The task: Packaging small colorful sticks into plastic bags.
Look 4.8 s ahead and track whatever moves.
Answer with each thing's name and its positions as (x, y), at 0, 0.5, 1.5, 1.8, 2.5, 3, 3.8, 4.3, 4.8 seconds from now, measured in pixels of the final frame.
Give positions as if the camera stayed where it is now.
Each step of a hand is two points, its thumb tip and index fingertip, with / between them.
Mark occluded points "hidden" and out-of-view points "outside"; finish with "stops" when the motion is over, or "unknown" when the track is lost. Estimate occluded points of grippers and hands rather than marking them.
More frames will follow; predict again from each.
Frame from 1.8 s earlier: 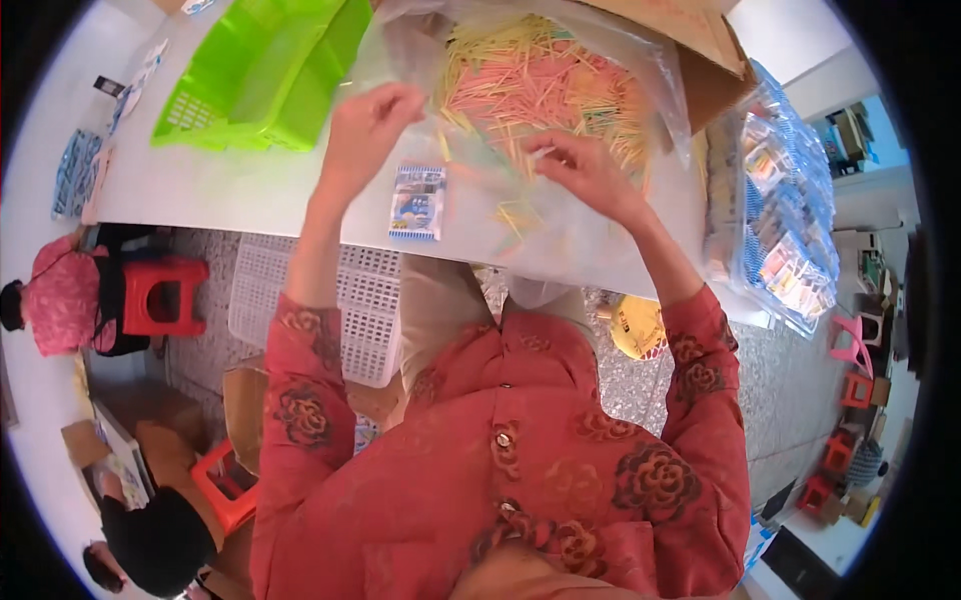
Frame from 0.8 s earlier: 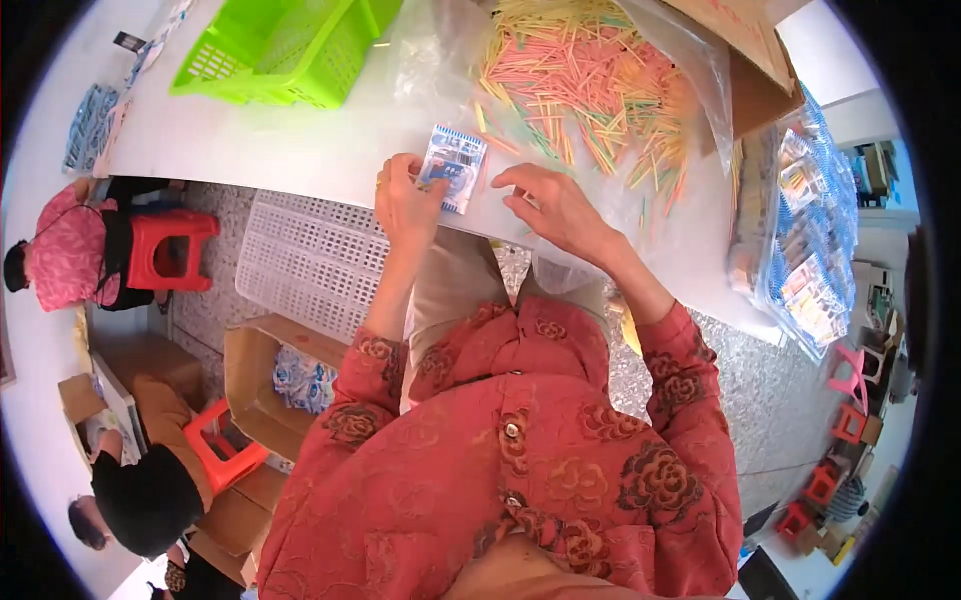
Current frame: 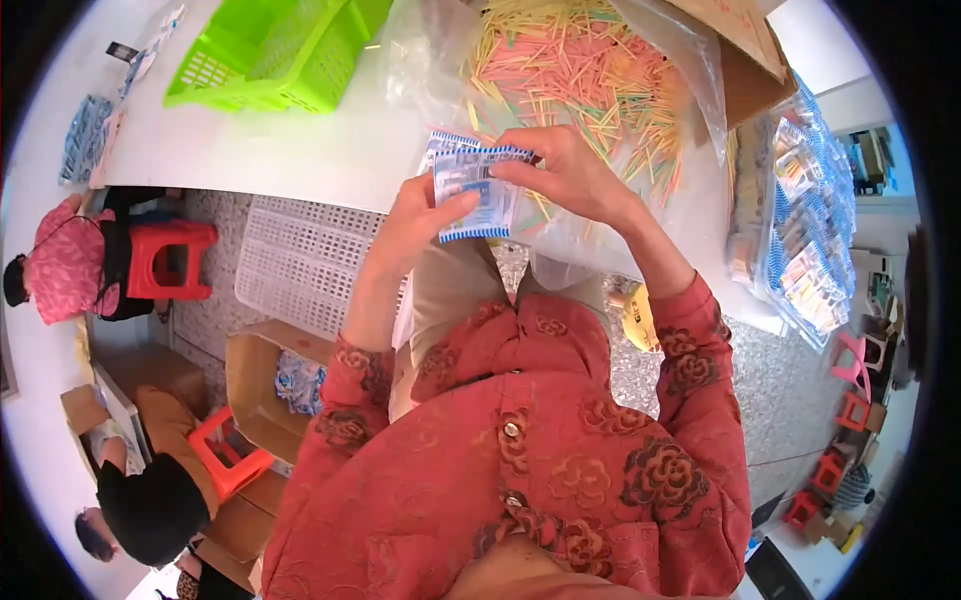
stack of empty blue-and-white bags: (476, 192) (499, 198) (494, 210) (490, 204) (487, 205) (485, 210) (474, 213) (465, 201) (445, 190)
small blue-and-white plastic bag: hidden hidden (516, 213) (518, 209) (519, 212) (515, 212) (497, 216) (492, 200) (475, 187)
left hand: (474, 196)/(473, 171) (512, 196)/(522, 182) (502, 209)/(505, 189) (504, 207)/(504, 188) (501, 209)/(502, 187) (508, 227)/(506, 199) (497, 230)/(492, 201) (501, 213)/(493, 194) (469, 201)/(461, 188)
right hand: (499, 173)/(497, 166) (509, 174)/(510, 160) (529, 187)/(540, 182) (530, 189)/(539, 186) (539, 196)/(549, 190) (541, 201)/(543, 185) (531, 240)/(533, 229) (519, 189)/(518, 175) (515, 71)/(511, 61)

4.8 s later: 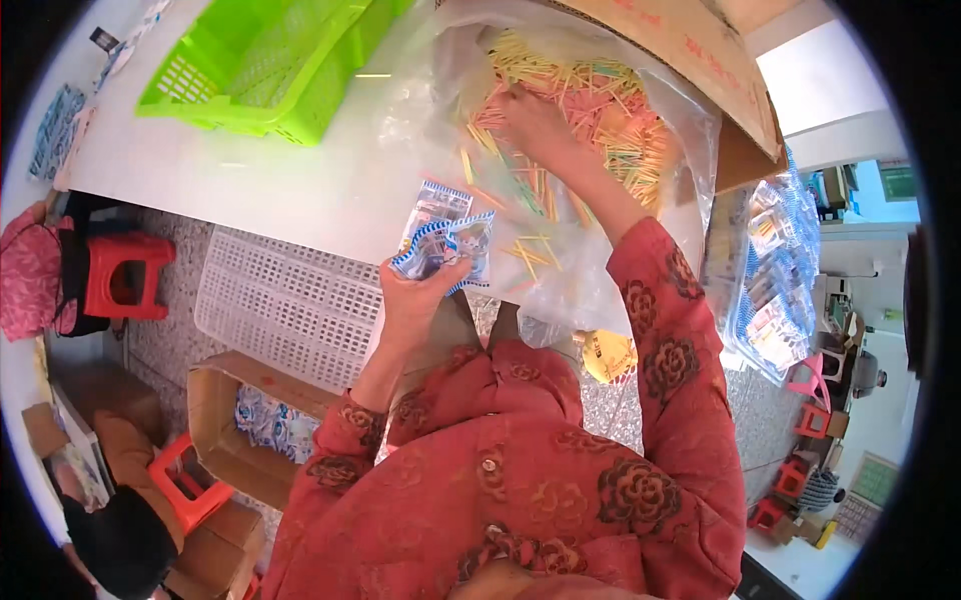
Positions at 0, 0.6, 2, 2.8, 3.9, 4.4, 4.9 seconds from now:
stack of empty blue-and-white bags: (440, 249) (432, 246) (482, 248) (512, 245) (468, 239) (452, 241) (456, 238)
small blue-and-white plastic bag: (468, 246) (461, 241) (532, 255) (552, 257) (520, 255) (504, 255) (510, 254)
bunch of pink sticks: hidden (494, 111) (633, 177) (615, 234) (527, 221) (507, 219) (513, 219)
left hand: (462, 260)/(453, 245) (457, 257)/(451, 235) (509, 265)/(504, 240) (537, 259)/(534, 238) (505, 257)/(496, 224) (488, 258)/(474, 217) (494, 254)/(483, 222)
right hand: (508, 116)/(505, 104) (498, 125)/(495, 121) (592, 188)/(590, 187) (580, 245)/(576, 232) (583, 166)/(566, 153) (528, 164)/(532, 155) (553, 157)/(557, 155)

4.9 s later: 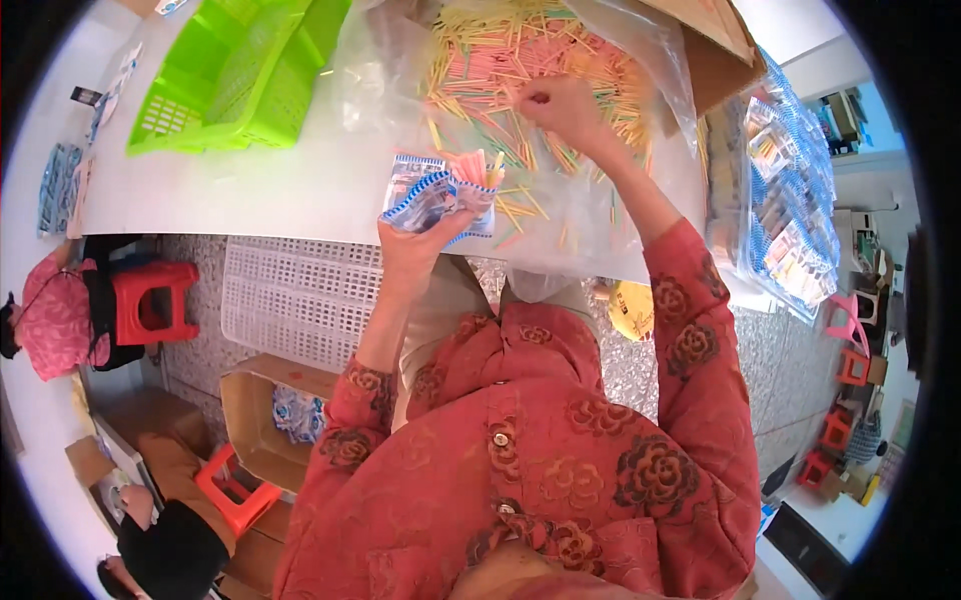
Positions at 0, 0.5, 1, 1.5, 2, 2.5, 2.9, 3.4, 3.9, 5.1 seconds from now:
stack of empty blue-and-white bags: (426, 202) (454, 194) (446, 191) (441, 188) (460, 194) (474, 196) (492, 197) (491, 212) (483, 212) (462, 206)
small blue-and-white plastic bag: (473, 206) (501, 199) (497, 195) (561, 168) (657, 202) (655, 212) (664, 216) (662, 208) stops
small blue-and-white plastic bag: hidden hidden hidden hidden hidden hidden hidden (516, 216) (512, 207) (495, 197)
bunch of pink sticks: (470, 171) (498, 162) (494, 159) (556, 180) (656, 210) (654, 218) (664, 221) stops
few yellow and pink sticks: (521, 99) (530, 134) (521, 152) (580, 141) (660, 205) (659, 216) hidden hidden hidden hidden
left hand: (467, 211)/(451, 182) (492, 205)/(482, 176) (492, 204)/(480, 172) (464, 194)/(457, 169) (474, 192)/(469, 169) (490, 198)/(482, 172) (512, 201)/(506, 180) (516, 219)/(512, 196) (499, 215)/(497, 201) (488, 218)/(480, 194)
right hand: (521, 109)/(527, 107) (532, 150)/(524, 138) (551, 163)/(533, 136) (598, 162)/(591, 148) (687, 183)/(684, 176) (674, 197)/(676, 192) (664, 197)/(678, 176) (540, 197)/(549, 191) (532, 199)/(543, 188) (525, 206)/(524, 177)

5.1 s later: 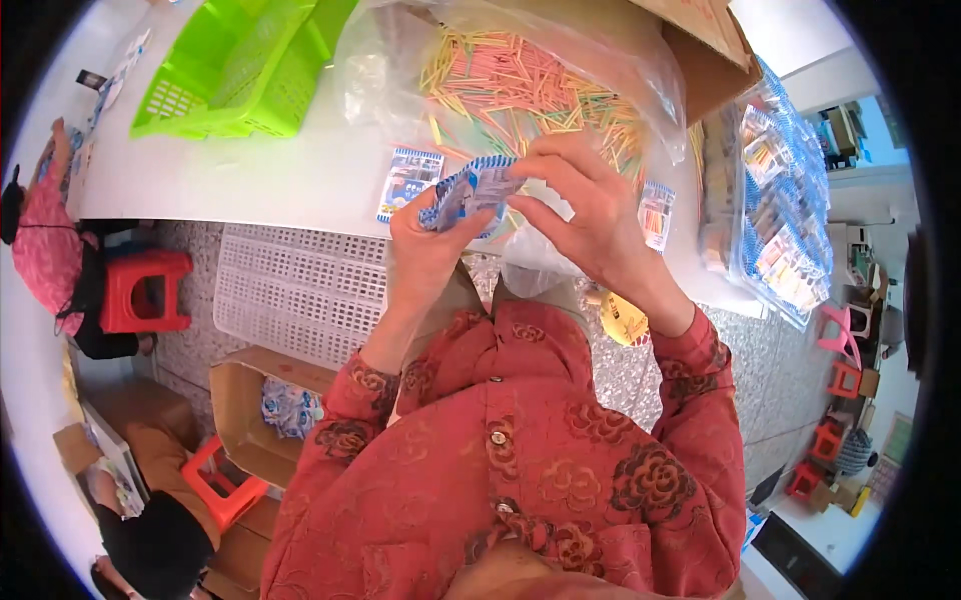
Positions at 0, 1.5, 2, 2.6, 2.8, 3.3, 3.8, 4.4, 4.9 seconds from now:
stack of empty blue-and-white bags: (459, 198) (424, 195) (406, 201) (414, 203) (414, 203) (407, 202) (418, 200) (446, 191) (485, 181)
small blue-and-white plastic bag: (493, 190) (455, 188) (435, 194) (445, 198) (447, 198) (440, 197) (453, 197) (483, 191) (510, 180)
bunch of yellow and pink sticks: hidden hidden hidden hidden hidden (457, 88) (531, 83) (570, 103) (579, 125)
left hand: (484, 212)/(478, 188) (450, 207)/(444, 191) (431, 211)/(423, 191) (438, 218)/(430, 192) (439, 218)/(432, 189) (435, 214)/(428, 189) (445, 217)/(436, 188) (475, 205)/(468, 178) (497, 194)/(492, 183)
right hand: (522, 199)/(522, 170) (483, 120)/(482, 100) (470, 97)/(466, 78) (462, 111)/(465, 88) (466, 108)/(465, 88) (467, 96)/(463, 85) (519, 94)/(521, 88) (554, 109)/(551, 105) (570, 124)/(560, 138)

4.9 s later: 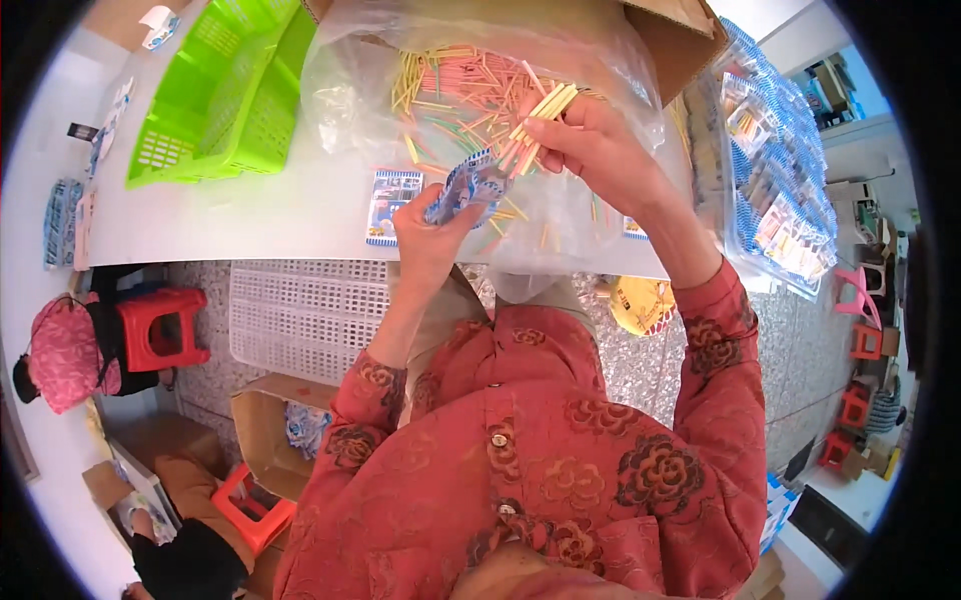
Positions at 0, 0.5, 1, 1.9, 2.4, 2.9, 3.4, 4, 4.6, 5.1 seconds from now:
stack of empty blue-and-white bags: (463, 192) (467, 186) (466, 185) (469, 166) (471, 156) (473, 155) (470, 154) (468, 157) (463, 159) (448, 159)
small blue-and-white plastic bag: (486, 187) (485, 177) (486, 178) (494, 159) (496, 152) (498, 152) (493, 148) (494, 150) (494, 156) (501, 150)
bunch of yellow and pink sticks: (538, 124) (523, 121) (522, 127) (506, 125) (509, 118) (503, 125) (499, 123) (494, 123) (503, 127) (504, 153)
left hand: (476, 204)/(470, 193) (481, 200)/(475, 193) (480, 200)/(471, 193) (491, 179)/(484, 151) (493, 171)/(484, 142) (493, 172)/(485, 144) (490, 171)/(484, 148) (488, 174)/(485, 158) (493, 175)/(488, 152) (476, 170)/(475, 147)
right hand: (527, 125)/(521, 141) (511, 124)/(510, 129) (502, 140)/(504, 138) (505, 118)/(482, 100) (528, 73)/(497, 77) (514, 86)/(486, 97) (497, 121)/(481, 99) (500, 117)/(500, 108) (524, 114)/(511, 104) (530, 127)/(521, 121)

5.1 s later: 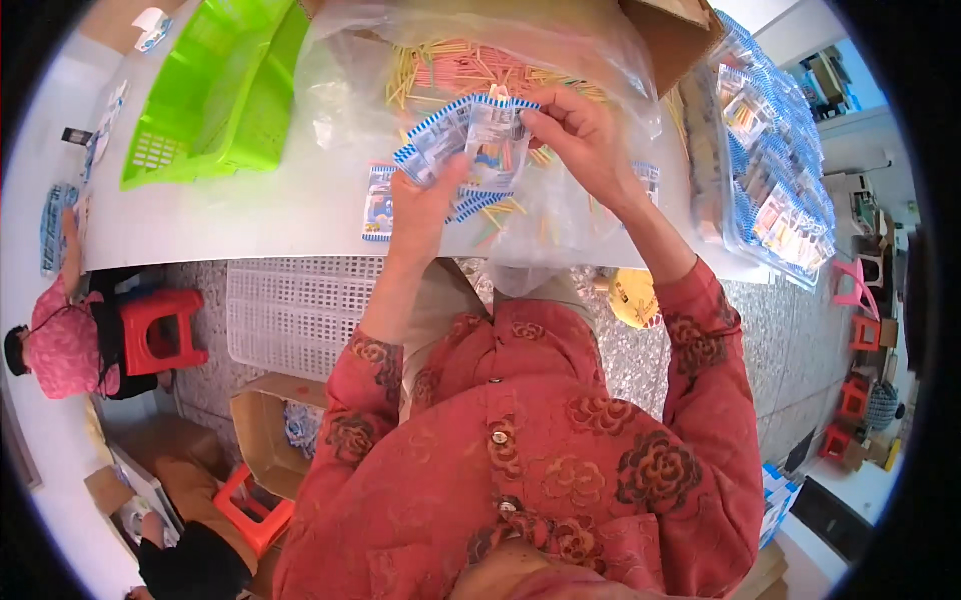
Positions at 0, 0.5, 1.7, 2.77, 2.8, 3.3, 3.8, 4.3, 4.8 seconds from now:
stack of empty blue-and-white bags: (444, 151) (421, 153) (527, 203) (491, 205) (493, 206) (489, 217) (469, 212) (451, 204) (412, 208)
small blue-and-white plastic bag: (499, 141) (534, 128) (562, 153) (645, 197) stops
small blue-and-white plastic bag: hidden hidden hidden hidden hidden (515, 223) (498, 206) (482, 198) (447, 195)
bunch of yellow and pink sticks: (502, 144) (530, 140) (545, 169) (638, 202) (640, 202) (640, 202) (640, 202) (640, 202) hidden
left hand: (473, 162)/(472, 140) (418, 147)/(424, 134) (519, 211)/(518, 202) (499, 205)/(497, 187) (500, 206)/(498, 188) (502, 224)/(499, 202) (493, 222)/(487, 202) (483, 217)/(477, 199) (439, 215)/(427, 192)
right hand: (527, 119)/(518, 113) (558, 114)/(551, 109) (541, 154)/(530, 147) (641, 182)/(645, 163) (642, 179)/(650, 158) (525, 210)/(531, 198) (516, 199)/(512, 177) (518, 200)/(512, 178) (456, 85)/(453, 76)

